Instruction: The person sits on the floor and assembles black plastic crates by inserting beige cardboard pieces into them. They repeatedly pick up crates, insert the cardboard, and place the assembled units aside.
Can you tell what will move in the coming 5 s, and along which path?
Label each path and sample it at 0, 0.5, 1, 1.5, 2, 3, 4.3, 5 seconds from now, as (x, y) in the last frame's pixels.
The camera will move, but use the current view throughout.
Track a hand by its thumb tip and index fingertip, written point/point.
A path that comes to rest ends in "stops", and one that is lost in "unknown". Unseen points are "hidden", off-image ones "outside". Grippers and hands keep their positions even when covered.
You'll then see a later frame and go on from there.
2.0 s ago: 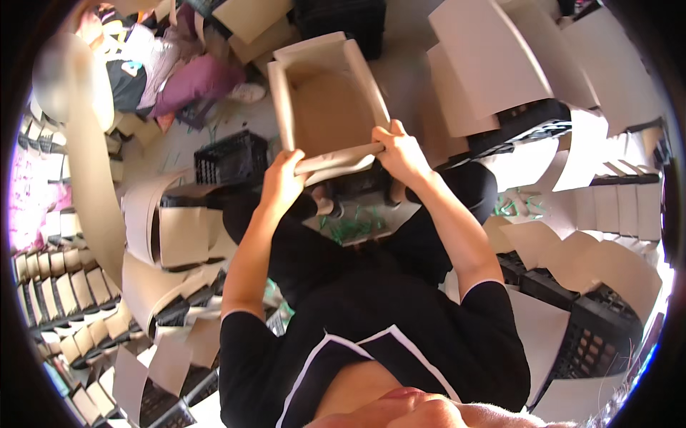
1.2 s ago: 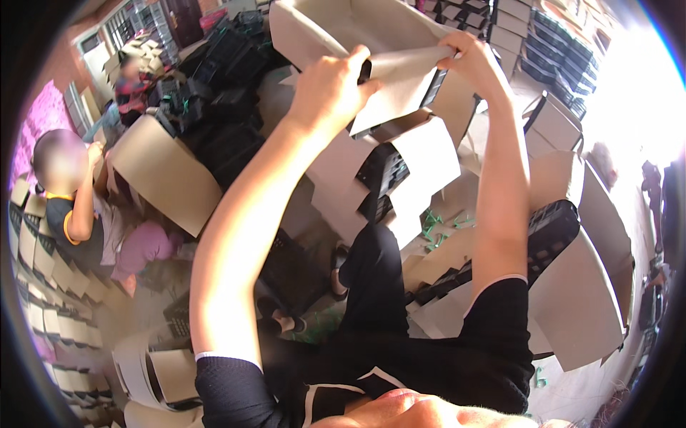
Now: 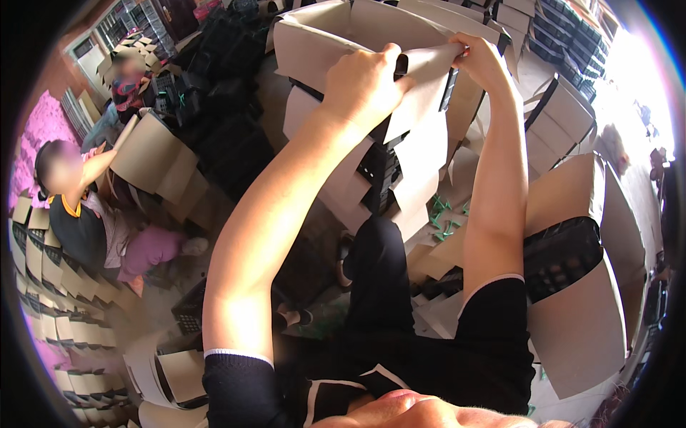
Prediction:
cardboard-lined black crate: (364, 70) (366, 62) (336, 71) stops
black plastic crate: (233, 147) (233, 147) (233, 147) (231, 149) (222, 135) (259, 252) (287, 249) (288, 249)
left hand: (407, 77)/(390, 57) (399, 156)/(384, 103) (135, 309)/(176, 284) (230, 244)/(237, 248) (234, 251)/(238, 251) (251, 291)/(246, 274) (206, 300)/(199, 293) (149, 363)/(151, 366)
right hand: (453, 60)/(449, 42) (477, 67)/(475, 41) (256, 188)/(253, 188) (228, 152)/(240, 159) (244, 136)/(243, 140) (304, 219)/(294, 208) (316, 243)/(318, 238) (322, 228)/(321, 218)

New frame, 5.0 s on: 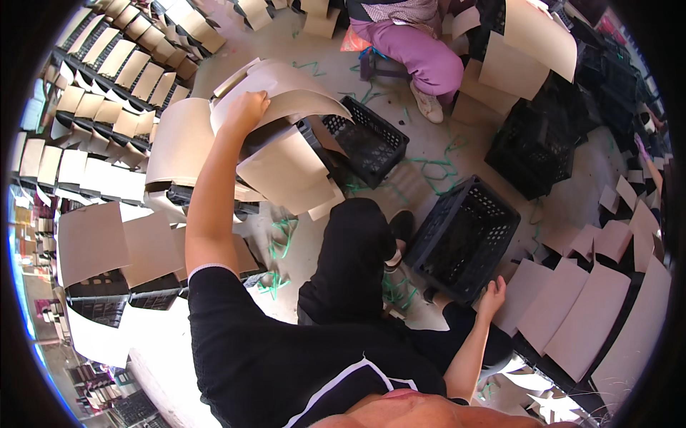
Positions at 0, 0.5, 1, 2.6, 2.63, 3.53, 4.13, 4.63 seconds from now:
black plastic crate: (463, 239) (462, 237) (462, 235) (464, 239) (464, 239) (520, 281) stops
narrow beige cardboard sheet: (273, 91) (266, 91) (256, 104) (257, 101) (257, 101) (462, 153) (532, 177) (510, 226)
left hand: (266, 100)/(262, 102) (289, 102)/(286, 87) (308, 110)/(307, 99) (314, 107)/(308, 95) (313, 104)/(309, 95) (520, 136)/(528, 128) (588, 212)/(590, 200) (446, 237)/(451, 226)
right hand: (492, 281)/(500, 275) (489, 282)/(497, 275) (487, 283)/(495, 276) (486, 288)/(490, 279) (486, 288)/(490, 279) (425, 265)/(463, 223) (486, 225)/(495, 218) (547, 227)/(541, 226)

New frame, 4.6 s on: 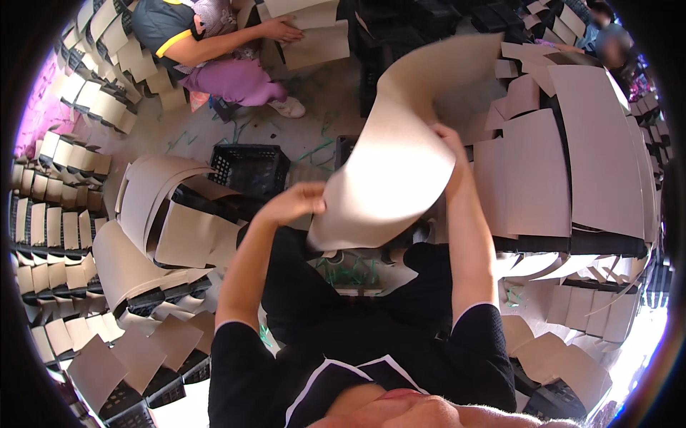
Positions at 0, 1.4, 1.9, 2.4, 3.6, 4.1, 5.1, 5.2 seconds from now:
narrow beige cardboard sheet: (391, 155) (382, 187) (382, 186) (372, 184) (367, 185) (366, 183) (368, 198) (372, 190)
left hand: (327, 206)/(335, 193) (380, 251)/(381, 253) (375, 238)/(382, 250) (370, 236)/(378, 249) (353, 251)/(356, 246) (379, 246)/(382, 247) (371, 249)/(380, 240) (369, 246)/(374, 239)
right hand: (425, 131)/(418, 134) (404, 243)/(404, 245) (405, 240)/(410, 240) (381, 248)/(377, 232) (379, 247)/(379, 245) (377, 253)/(376, 247) (367, 181)/(363, 168) (365, 173)/(361, 164)

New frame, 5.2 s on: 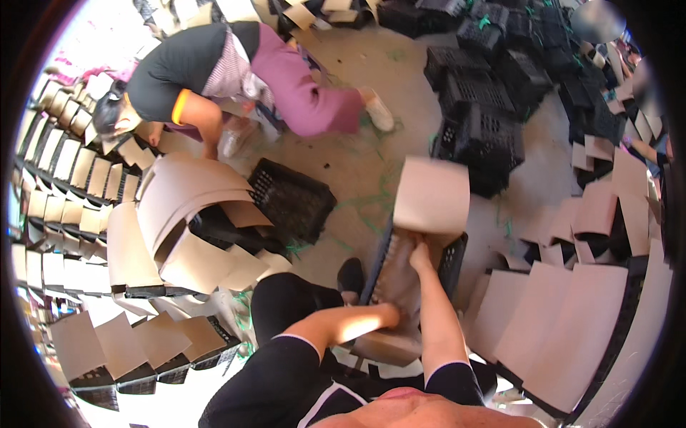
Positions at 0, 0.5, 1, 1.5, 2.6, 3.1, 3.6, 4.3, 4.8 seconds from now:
narrow beige cardboard sheet: (413, 262) (416, 258) (416, 270) (426, 281) (412, 285) (402, 286) (402, 281) (402, 291) (380, 311)
left hand: (389, 317)/(397, 311) (416, 233)/(406, 233) (422, 233)/(412, 228) (418, 230)/(422, 228) (404, 218)/(409, 222) (403, 218)/(402, 212) (395, 203)/(394, 196) (410, 222)/(410, 222) (228, 265)/(228, 261)
right hand: (411, 243)/(411, 231) (429, 243)/(425, 240) (454, 234)/(456, 227) (456, 234)/(452, 225) (425, 230)/(434, 211) (421, 230)/(432, 218) (423, 230)/(430, 221) (447, 231)/(448, 228) (377, 261)/(381, 253)

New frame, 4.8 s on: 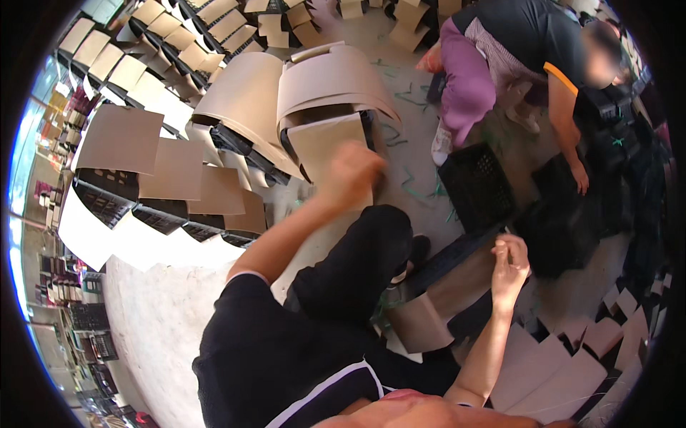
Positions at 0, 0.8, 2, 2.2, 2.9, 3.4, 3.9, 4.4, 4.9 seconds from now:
narrow beige cardboard sheet: (456, 289) (419, 320) stops
wide beige cardboard sheet: (244, 102) (243, 100) (241, 106) (241, 106) (240, 102) (310, 160) (463, 234) (491, 274) (502, 280)
left hand: (373, 169)/(380, 166) (264, 151)/(262, 143) (254, 147)/(257, 146) (255, 147)/(256, 147) (259, 129)/(261, 133) (364, 225)/(369, 224) (484, 382)/(485, 385) (459, 271)/(491, 239) (456, 282)/(485, 268)
right hand: (498, 247)/(499, 244) (286, 342)/(159, 311) (330, 235)/(307, 233) (330, 236)/(312, 236) (346, 245)/(329, 243) (359, 271)/(373, 249) (477, 392)/(483, 364) (491, 357)/(488, 350) (446, 302)/(444, 289)

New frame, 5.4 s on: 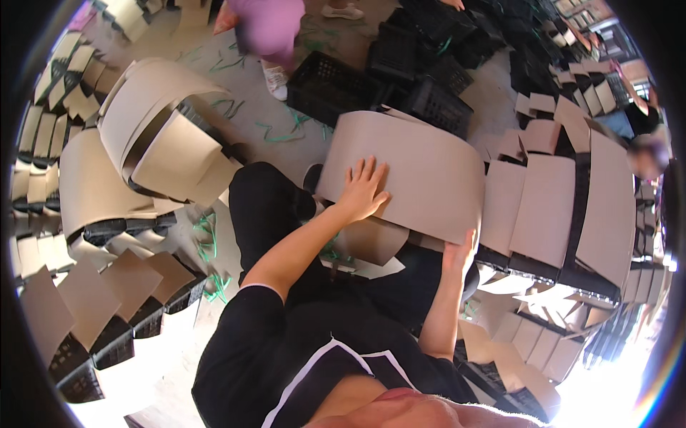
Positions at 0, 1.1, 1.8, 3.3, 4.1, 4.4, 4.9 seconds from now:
wide beige cardboard sheet: (405, 177) (401, 170) (402, 173) (395, 182) (380, 179) (383, 187) (386, 187)
left hand: (385, 195)/(383, 164) (370, 166)/(357, 144) (361, 159)/(361, 149) (355, 174)/(351, 164) (358, 191)/(367, 171) stops
right hand: (473, 226)/(470, 215) (398, 188)/(392, 194) (364, 145)/(361, 156) (356, 148)/(355, 148) (377, 189)/(375, 188) (388, 175)/(387, 175) (394, 158)/(393, 159)

